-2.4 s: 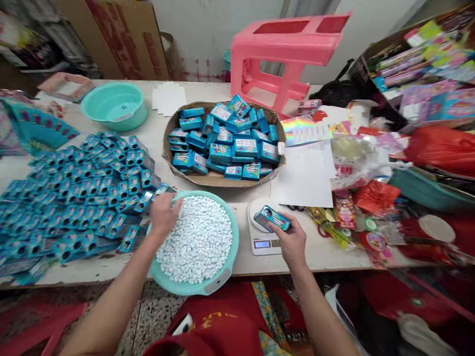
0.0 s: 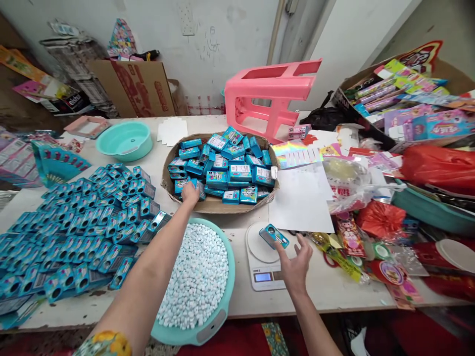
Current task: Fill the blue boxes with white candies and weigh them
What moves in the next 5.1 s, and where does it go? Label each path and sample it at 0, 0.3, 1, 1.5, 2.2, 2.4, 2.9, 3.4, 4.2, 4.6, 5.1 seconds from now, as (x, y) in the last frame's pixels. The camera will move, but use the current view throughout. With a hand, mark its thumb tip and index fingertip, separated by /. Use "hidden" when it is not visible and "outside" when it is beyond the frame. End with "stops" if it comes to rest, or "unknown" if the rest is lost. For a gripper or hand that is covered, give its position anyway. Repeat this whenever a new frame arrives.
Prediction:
blue candy box: (196, 188) (190, 197) (205, 310) (212, 286) (189, 280) (192, 272) (192, 271) (193, 268) (207, 266) (217, 268) (196, 272)
left hand: (198, 188)/(194, 184) (181, 201)/(182, 197) (190, 252)/(182, 243) (178, 247)/(179, 250) (162, 247)/(164, 250) (164, 244)/(168, 255) (164, 242)/(167, 251) (168, 239)/(172, 248) (184, 236)/(188, 238) (207, 260)/(204, 255) (169, 248)/(172, 253)
right hand: (279, 243)/(298, 233) (259, 251)/(269, 237) (197, 325)/(207, 298) (204, 296)/(213, 276) (178, 289)/(184, 270) (179, 285)/(185, 266) (181, 280)/(189, 261) (183, 278)/(191, 259) (202, 279)/(210, 257) (214, 277)/(221, 259) (190, 280)/(197, 263)

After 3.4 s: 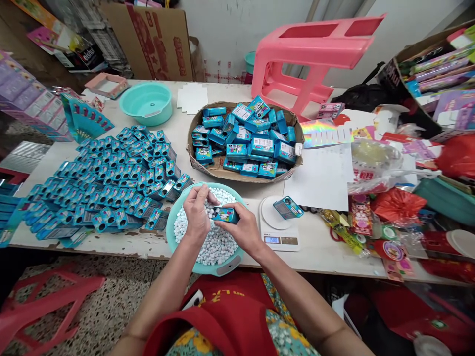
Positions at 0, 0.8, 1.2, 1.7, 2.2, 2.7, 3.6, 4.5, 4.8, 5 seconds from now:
blue candy box: (224, 215) (238, 214) (245, 219) (226, 219) (222, 219) (224, 214) (231, 212) (255, 207) (253, 200) (251, 200)
left hand: (208, 186)/(209, 195) (214, 191)/(216, 194) (228, 216)/(224, 213) (205, 196)/(206, 201) (200, 188)/(203, 197) (204, 185)/(206, 194) (211, 183)/(207, 190) (216, 201)/(215, 200) stops
right hand: (216, 220)/(222, 208) (234, 222)/(240, 208) (242, 223)/(247, 212) (220, 224)/(226, 212) (213, 222)/(219, 211) (214, 221)/(220, 208) (229, 219)/(236, 207) (255, 208)/(261, 204) (252, 202)/(259, 198) (259, 209)/(269, 200)

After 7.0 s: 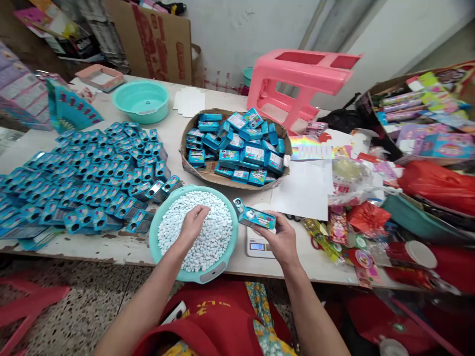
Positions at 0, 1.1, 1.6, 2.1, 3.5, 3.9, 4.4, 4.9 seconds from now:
blue candy box: (258, 220) (274, 217) (276, 217) (175, 219) (119, 233) stops
blue candy box: (239, 206) (239, 206) (239, 206) (239, 206) (273, 215) stops
left hand: (208, 209)/(210, 211) (213, 201)/(210, 202) (211, 203)/(210, 204) (182, 226)/(174, 209) (172, 200)/(165, 191) (184, 200)/(180, 194) (186, 199)/(185, 197) (201, 208)/(201, 205)
right hand: (255, 225)/(263, 214) (304, 231)/(299, 229) (281, 222)/(286, 216) (236, 212)/(240, 197) (274, 221)/(279, 213) (285, 235)/(294, 224) (274, 227)/(284, 215) (269, 217)/(273, 212)

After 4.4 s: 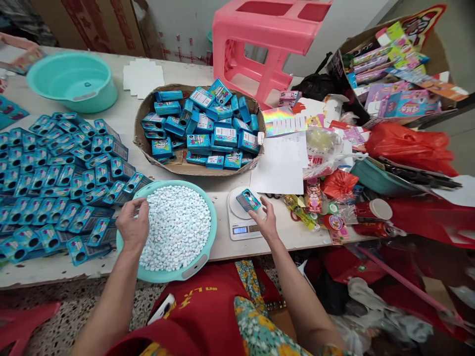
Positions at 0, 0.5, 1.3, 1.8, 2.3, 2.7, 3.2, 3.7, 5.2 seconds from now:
blue candy box: (249, 201) (247, 200) (138, 240) (46, 267) (40, 264) (49, 267) stops
blue candy box: (225, 136) (225, 136) (225, 136) (220, 138) (223, 140) (213, 182) (234, 213) (231, 260) (181, 224)
left hand: (146, 202)/(146, 198) (165, 208)/(166, 204) (129, 254)/(127, 234) (57, 262)/(40, 268) (73, 248)/(49, 244) (181, 234)/(173, 214) (176, 212)/(174, 211) unknown
right hand: (251, 212)/(261, 198) (242, 204)/(248, 197) (164, 232)/(166, 203) (213, 147)/(223, 133) (214, 142)/(218, 137) (211, 184)/(213, 176) (233, 217)/(235, 209) (233, 255)/(232, 248) (173, 235)/(177, 222)

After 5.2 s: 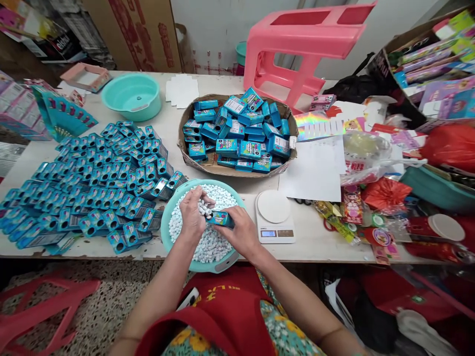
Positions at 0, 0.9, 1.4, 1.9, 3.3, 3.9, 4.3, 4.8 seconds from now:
blue candy box: (219, 219) (218, 216) (236, 216) (229, 219) (213, 215) (216, 217) (244, 209) (281, 199)
left hand: (202, 188)/(205, 195) (195, 189)/(204, 192) (219, 203)/(216, 198) (200, 200)/(199, 207) (192, 187)/(196, 201) (200, 184)/(203, 205) (198, 188)/(200, 202) (223, 158)/(228, 145)
right hand: (216, 226)/(219, 214) (214, 223)/(217, 210) (236, 223)/(240, 211) (228, 226)/(231, 214) (210, 223)/(212, 212) (217, 220)/(216, 209) (246, 215)/(251, 203) (282, 204)/(291, 197)

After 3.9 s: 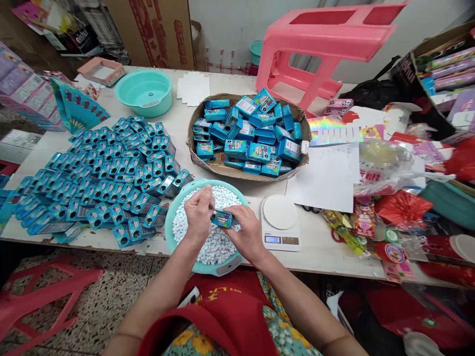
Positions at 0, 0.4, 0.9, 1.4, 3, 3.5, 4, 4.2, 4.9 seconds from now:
blue candy box: (222, 220) (251, 213) (289, 205) stops
blue candy box: (235, 147) (235, 147) (240, 142) (244, 152) (237, 228) (220, 226) (222, 219) stops
left hand: (209, 186)/(211, 207) (206, 189)/(207, 203) (232, 158)/(238, 146) (239, 162)/(235, 152) (201, 203)/(203, 208) (203, 195)/(198, 193) (204, 191)/(204, 194) (206, 190)/(207, 194) (210, 191)/(212, 194)
right hand: (223, 223)/(223, 212) (254, 220)/(258, 207) (290, 210)/(300, 203) (293, 207)/(302, 196) (234, 233)/(240, 221) (215, 232)/(218, 220) (217, 226)/(223, 213) (216, 227)/(220, 214) (219, 225)/(224, 213)

